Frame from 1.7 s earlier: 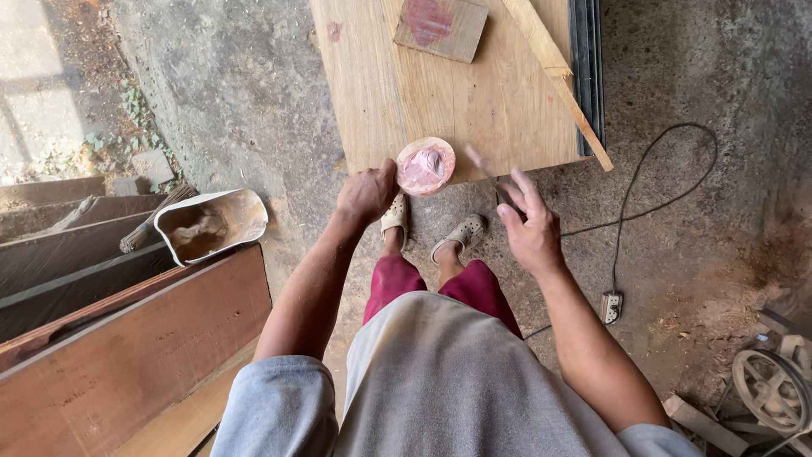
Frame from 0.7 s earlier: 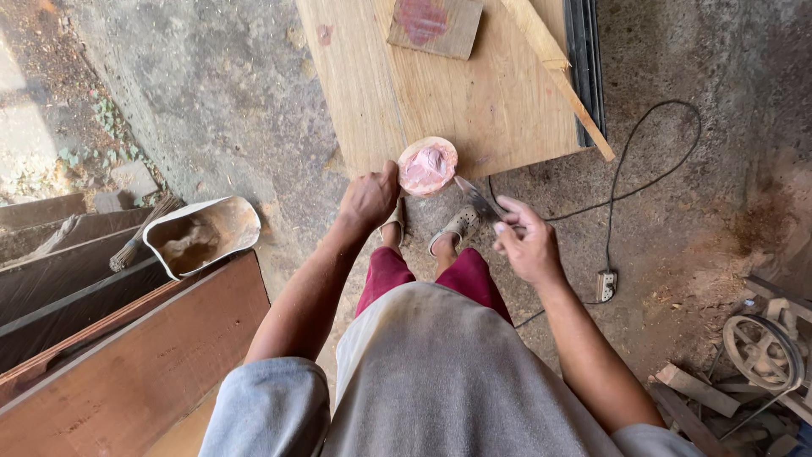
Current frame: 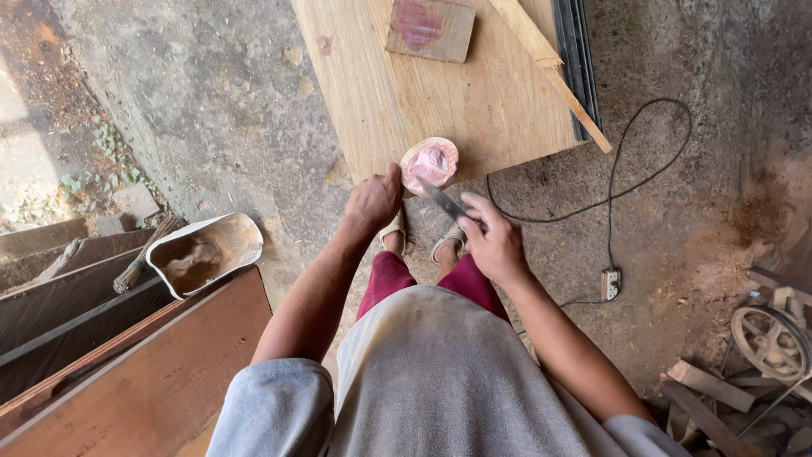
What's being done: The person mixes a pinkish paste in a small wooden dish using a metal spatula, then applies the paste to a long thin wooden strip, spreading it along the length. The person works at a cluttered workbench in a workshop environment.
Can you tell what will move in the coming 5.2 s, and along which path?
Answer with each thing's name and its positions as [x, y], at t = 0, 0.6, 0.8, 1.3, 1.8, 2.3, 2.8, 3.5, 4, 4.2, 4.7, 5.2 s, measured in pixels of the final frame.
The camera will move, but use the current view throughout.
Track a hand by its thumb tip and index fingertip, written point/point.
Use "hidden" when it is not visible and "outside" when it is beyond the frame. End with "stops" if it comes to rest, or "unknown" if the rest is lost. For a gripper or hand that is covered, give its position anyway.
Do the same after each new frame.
knife-like metal spatula: [450, 206] [445, 203] [463, 224] [452, 193] [457, 212] [474, 226] [458, 210] [442, 201] [453, 192] [471, 220] [487, 208] [475, 219]
right hand: [468, 222]/[471, 200] [459, 218]/[463, 197] [474, 238]/[482, 218] [463, 215]/[467, 190] [466, 234]/[459, 235] [486, 249]/[475, 242] [467, 229]/[477, 202] [465, 228]/[461, 202] [469, 215]/[473, 193] [485, 238]/[485, 214] [506, 224]/[505, 203] [495, 235]/[499, 202]

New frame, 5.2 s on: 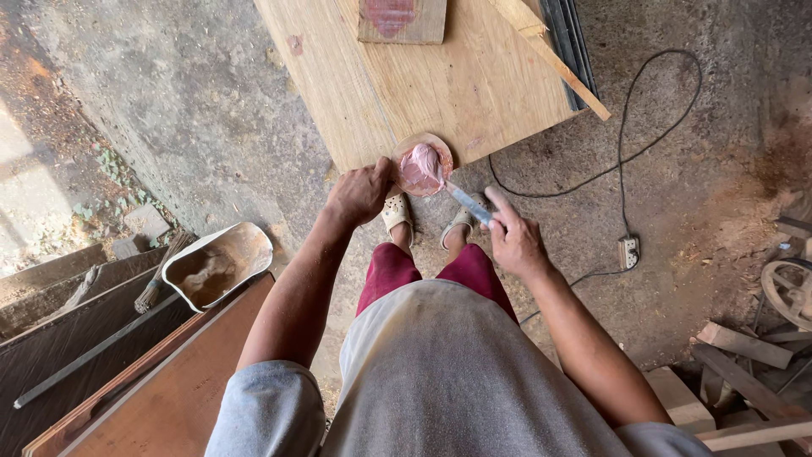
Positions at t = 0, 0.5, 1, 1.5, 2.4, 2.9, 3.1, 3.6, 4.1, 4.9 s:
knife-like metal spatula: [472, 206] [452, 220] [477, 200] [471, 186] [460, 197] [458, 185] [445, 166] [449, 174] [469, 166] [438, 187]
right hand: [494, 221]/[494, 185] [474, 232]/[476, 197] [492, 221]/[493, 189] [495, 209]/[491, 179] [485, 205]/[479, 175] [479, 195]/[473, 168] [478, 189]/[464, 166] [475, 195]/[454, 158] [475, 187]/[460, 164] [461, 196]/[448, 167]

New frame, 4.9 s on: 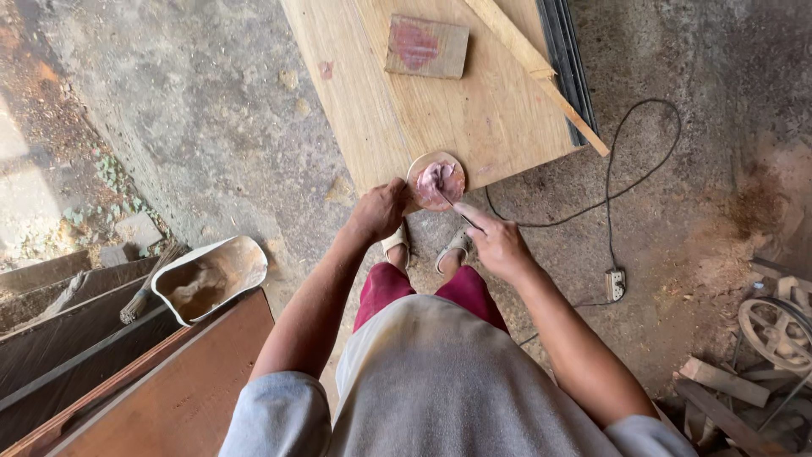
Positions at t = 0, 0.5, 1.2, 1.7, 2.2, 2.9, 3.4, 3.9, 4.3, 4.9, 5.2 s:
knife-like metal spatula: [454, 207] [473, 183] [468, 193] [482, 190] [454, 204] [467, 203] [482, 204] [465, 195] [478, 178] [474, 188] [464, 198]
right hand: [475, 217]/[465, 189] [487, 202]/[471, 185] [489, 210]/[475, 191] [484, 217]/[476, 189] [485, 213]/[471, 192] [489, 220]/[486, 187] [496, 216]/[492, 183] [484, 226]/[479, 198] [496, 201]/[484, 178] [495, 210]/[487, 185] [486, 213]/[484, 182]

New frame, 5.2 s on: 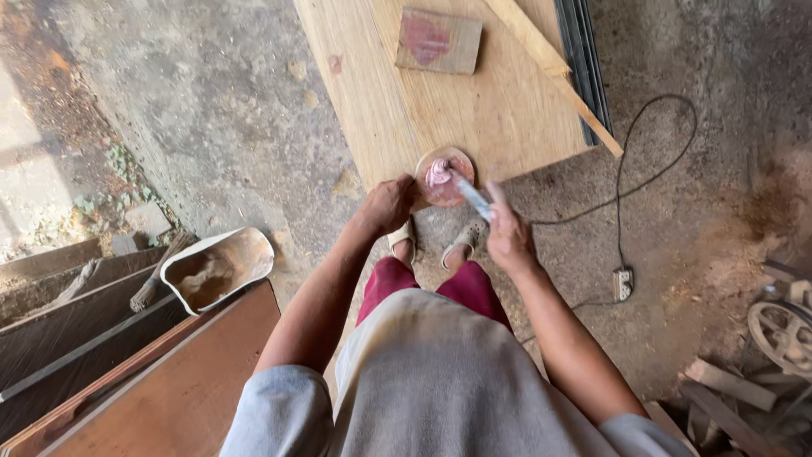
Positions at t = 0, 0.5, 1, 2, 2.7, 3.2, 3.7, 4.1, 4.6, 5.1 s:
knife-like metal spatula: [472, 194] [472, 196] [481, 185] [466, 204] [478, 177] [488, 193] [467, 189] [499, 194] [484, 194] [455, 211]
right hand: [494, 210]/[494, 179] [488, 213]/[487, 183] [497, 200]/[495, 170] [498, 215]/[474, 202] [503, 204]/[476, 181] [501, 216]/[484, 197] [509, 211]/[499, 183] [510, 205]/[496, 178] [501, 223]/[496, 194] [473, 229]/[465, 198]

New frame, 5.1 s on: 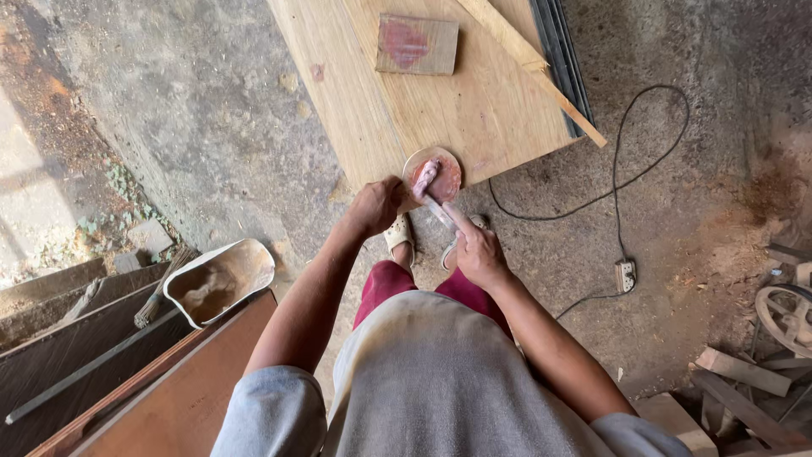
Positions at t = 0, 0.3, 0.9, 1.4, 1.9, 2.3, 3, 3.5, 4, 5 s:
small round dish of pink paste: [433, 176] [435, 183] [436, 168] [432, 179] [432, 179] [430, 175] [414, 139] stops
knife-like metal spatula: [439, 212] [491, 175] [472, 191] [458, 193] [467, 203] [492, 221] [476, 216] [485, 237] [481, 195] [465, 237]
left hand: [400, 198]/[397, 195] [401, 201]/[399, 196] [402, 199]/[399, 192] [400, 201]/[398, 195] [400, 203]/[397, 194] [398, 189]/[394, 185] [383, 188]/[373, 130] stops
right hand: [458, 228]/[448, 199] [497, 199]/[486, 177] [492, 221]/[482, 194] [479, 234]/[462, 195] [487, 226]/[482, 196] [495, 248]/[503, 219] [483, 234]/[484, 226] [489, 248]/[488, 236] [477, 212]/[485, 196] [476, 243]/[469, 229]

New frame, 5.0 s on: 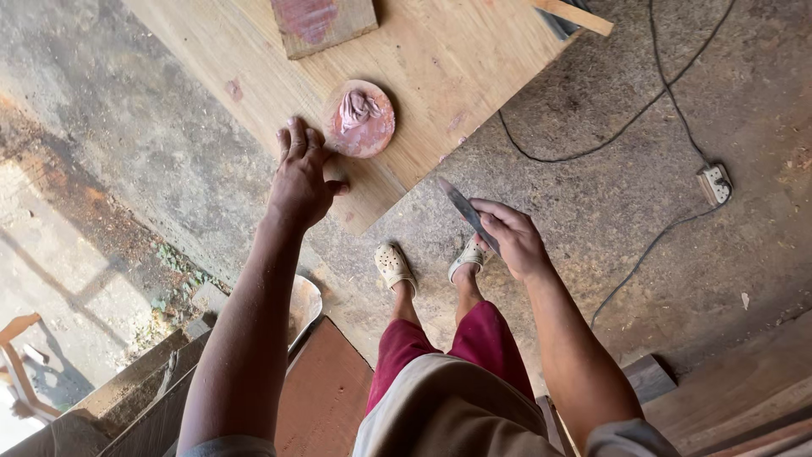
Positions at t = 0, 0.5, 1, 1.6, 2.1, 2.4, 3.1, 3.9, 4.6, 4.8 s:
knife-like metal spatula: [468, 211] [453, 186] [445, 187] [456, 197] [466, 237] [430, 184] [450, 219] [429, 214] [498, 188] [511, 148]
right hand: [484, 214]/[471, 199] [468, 203]/[451, 193] [452, 190]/[456, 174] [457, 206]/[450, 204] [468, 227]/[456, 218] [442, 203]/[440, 189] [461, 226]/[461, 209] [438, 226]/[440, 216] [513, 218]/[510, 204] [529, 170]/[525, 147]

